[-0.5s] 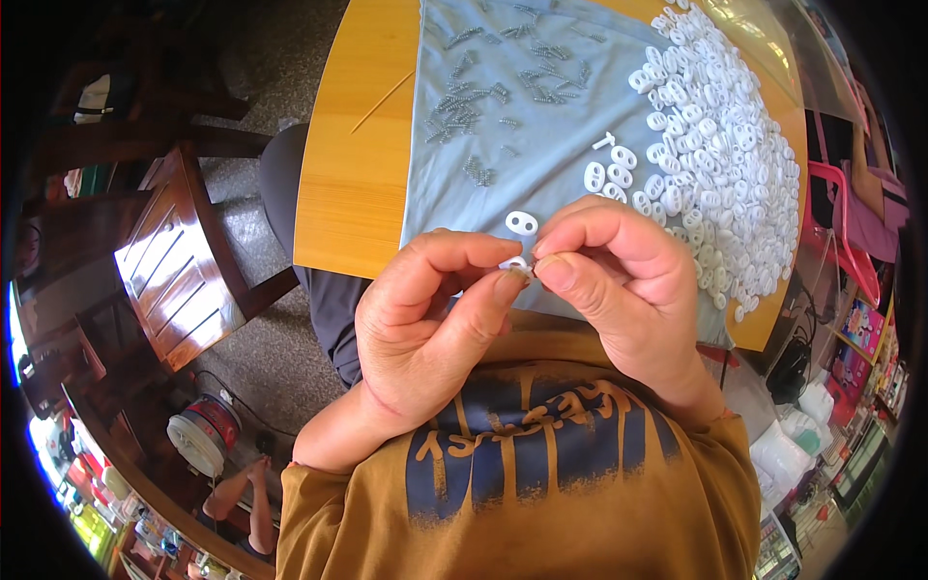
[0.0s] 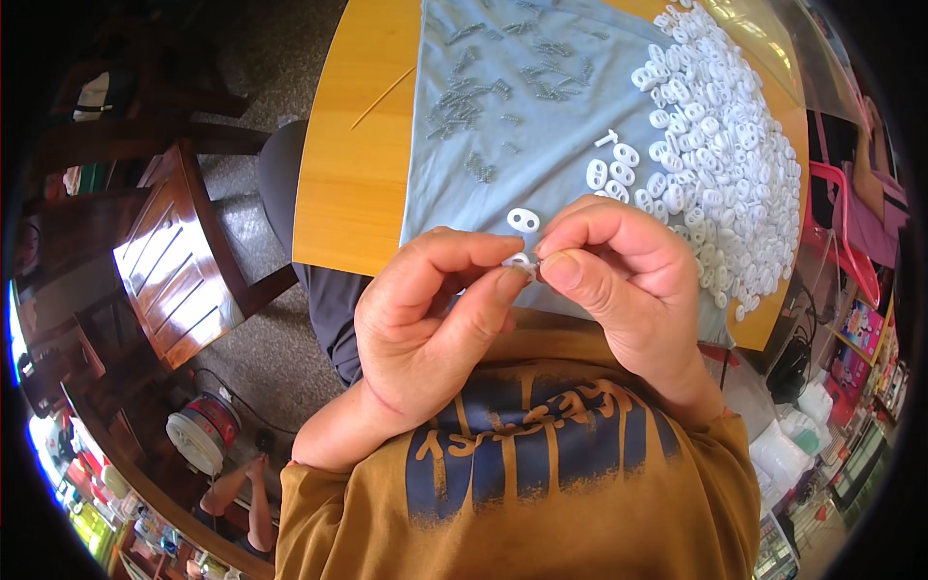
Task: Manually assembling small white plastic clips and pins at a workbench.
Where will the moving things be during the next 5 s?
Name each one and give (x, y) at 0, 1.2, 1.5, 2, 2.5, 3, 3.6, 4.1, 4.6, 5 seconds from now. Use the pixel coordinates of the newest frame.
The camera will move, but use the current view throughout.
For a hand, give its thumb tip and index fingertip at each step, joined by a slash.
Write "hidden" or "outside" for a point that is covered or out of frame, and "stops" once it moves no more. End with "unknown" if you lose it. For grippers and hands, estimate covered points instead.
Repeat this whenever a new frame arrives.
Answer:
white plastic clip insert with two loops: (518, 262) (516, 263) (495, 257) (460, 247) (455, 255) (480, 249) (488, 255) (498, 259) stops
small metal spring: (534, 265) hidden hidden (476, 240) (474, 247) (499, 241) (506, 251) (519, 256) stops
white oval two-hole clip housing: (523, 220) (523, 220) (523, 220) (523, 220) (525, 223) (520, 254) (522, 254) (558, 242) (549, 248) (539, 254)
left hand: (509, 281)/(508, 246) (505, 287)/(504, 250) (501, 281)/(507, 257) (447, 268)/(439, 228) (442, 274)/(433, 232) (458, 266)/(460, 225) (467, 271)/(473, 230) (481, 275)/(483, 238) (492, 277)/(489, 237) (491, 277)/(488, 238)
right hand: (554, 267)/(548, 254) (553, 267)/(536, 253) (543, 269)/(533, 264) (551, 256)/(547, 207) (544, 232)/(533, 211) (524, 278)/(501, 247) (542, 269)/(501, 238) (564, 258)/(530, 212) (563, 262)/(543, 217) (555, 262)/(536, 226)

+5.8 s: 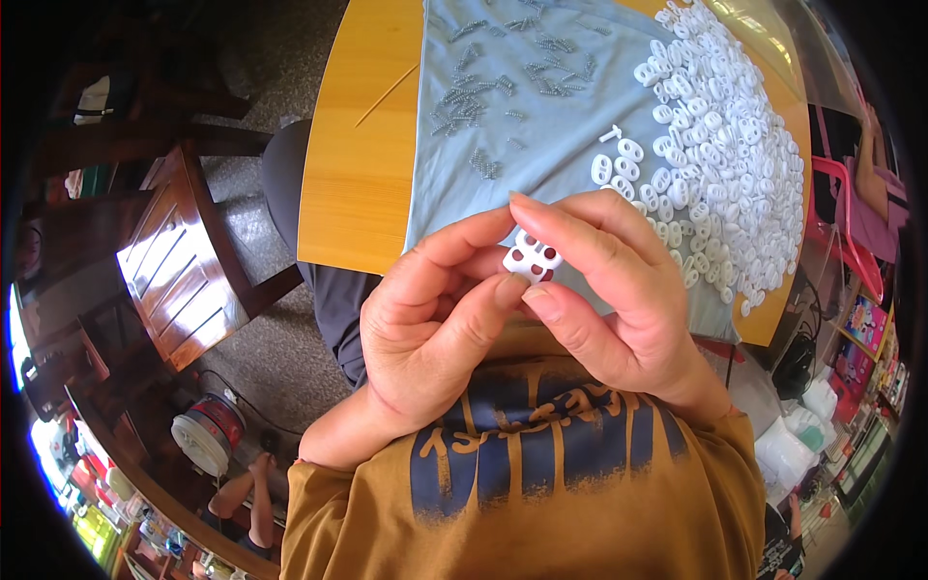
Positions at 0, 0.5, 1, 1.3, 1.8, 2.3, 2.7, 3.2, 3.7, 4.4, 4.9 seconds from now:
white plastic clip insert with two loops: (523, 265) (534, 283) (544, 299) (549, 298) (554, 306) (562, 299) (570, 315) hidden hidden hidden hidden
white oval two-hole clip housing: (538, 252) (543, 268) (552, 281) (553, 282) (558, 294) (566, 286) (575, 301) hidden hidden hidden hidden
left hand: (504, 290)/(503, 213) (511, 306)/(511, 236) (521, 327)/(509, 262) (527, 327)/(513, 271) (533, 333)/(518, 296) (544, 316)/(527, 285) (552, 334)/(532, 299) (518, 316)/(495, 302) (476, 250)/(467, 231) unknown
right hand: (545, 279)/(523, 205) (547, 311)/(520, 211) (555, 322)/(518, 223) (561, 321)/(518, 230) (562, 319)/(524, 253) (581, 303)/(535, 244) (581, 324)/(541, 258) (570, 332)/(532, 271) (516, 304)/(526, 203) (508, 334)/(513, 310) (498, 405)/(513, 379)

